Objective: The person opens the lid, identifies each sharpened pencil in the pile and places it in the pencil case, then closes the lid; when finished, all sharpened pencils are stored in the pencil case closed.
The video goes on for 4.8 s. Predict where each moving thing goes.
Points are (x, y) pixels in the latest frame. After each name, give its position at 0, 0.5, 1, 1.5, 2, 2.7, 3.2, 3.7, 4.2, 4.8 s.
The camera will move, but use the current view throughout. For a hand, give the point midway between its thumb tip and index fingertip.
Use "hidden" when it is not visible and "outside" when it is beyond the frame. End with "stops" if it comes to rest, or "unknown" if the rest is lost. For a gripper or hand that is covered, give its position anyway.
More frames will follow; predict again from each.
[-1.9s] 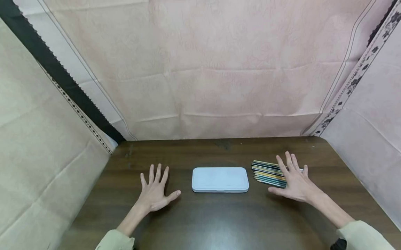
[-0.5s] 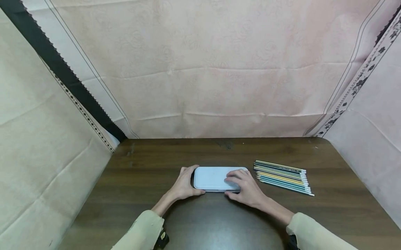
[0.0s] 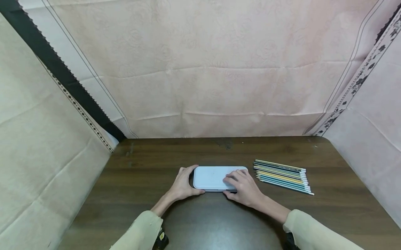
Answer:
light blue pencil case lid: (221, 178) (221, 177) (221, 177) (220, 169) (220, 160) (220, 157) stops
right hand: (221, 188) (222, 187) (222, 186) (235, 172) (242, 155) (243, 149) (250, 154) (289, 184) (299, 192) (302, 195)

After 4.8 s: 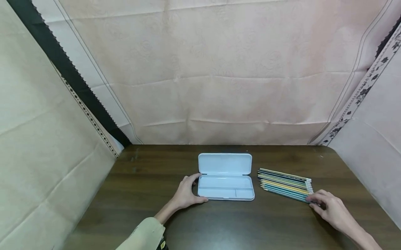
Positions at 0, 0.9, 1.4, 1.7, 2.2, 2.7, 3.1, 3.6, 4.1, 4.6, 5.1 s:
teal sharpened pencil: (290, 197) (291, 197) (290, 196) (284, 191) (272, 189) (256, 187) (246, 185) (234, 184) (229, 184) (226, 186) (226, 186)
right hand: (308, 204) (305, 202) (302, 199) (297, 197) (285, 194) (270, 189) (260, 187) (247, 185) (242, 185) (238, 187) (241, 185)

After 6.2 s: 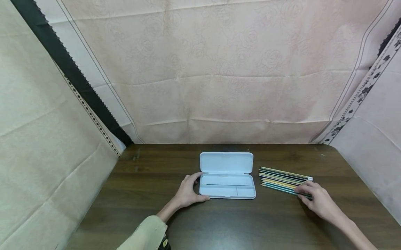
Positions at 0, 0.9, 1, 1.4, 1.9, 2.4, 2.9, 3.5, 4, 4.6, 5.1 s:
light teal sharpened pencil: (289, 192) (289, 192) (289, 192) (289, 192) (287, 190) (280, 188) (267, 184) (252, 183) (241, 182) (233, 182) (228, 183)
right hand: (295, 194) (298, 196) (298, 196) (298, 196) (295, 194) (286, 190) (274, 187) (261, 185) (251, 185) (241, 184) (236, 184)

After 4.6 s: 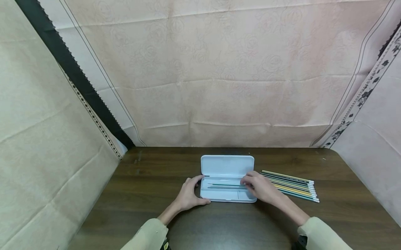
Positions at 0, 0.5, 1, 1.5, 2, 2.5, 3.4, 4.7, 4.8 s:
teal sharpened pencil: (292, 194) (292, 194) (292, 194) (292, 194) (292, 194) (292, 194) (291, 194) (282, 191) (281, 190)
right hand: (242, 187) (237, 187) (236, 187) (258, 181) (289, 193) (301, 198) (303, 199) (292, 195) (290, 194)

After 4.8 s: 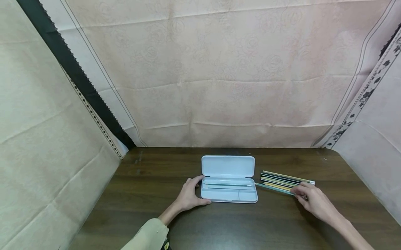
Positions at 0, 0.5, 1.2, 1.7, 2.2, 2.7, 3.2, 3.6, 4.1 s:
teal sharpened pencil: (281, 190) (270, 188) (251, 187) (241, 185) (236, 185) (231, 186) stops
right hand: (291, 195) (279, 192) (262, 190) (253, 188) (247, 188) (243, 188) (240, 188) (240, 188) (265, 185)

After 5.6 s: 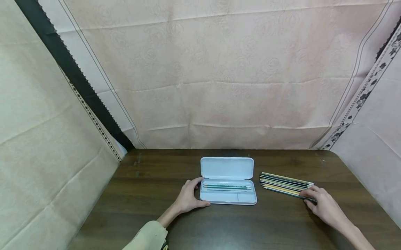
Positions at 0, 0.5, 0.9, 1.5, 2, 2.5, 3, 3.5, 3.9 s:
dark green sharpened pencil: (289, 194) (290, 194) (290, 195) (288, 192) (282, 190) (273, 190) (258, 190) (247, 188) (238, 187)
right hand: (300, 199) (300, 199) (301, 199) (298, 197) (290, 195) (279, 193) (266, 192) (255, 190) (247, 189)

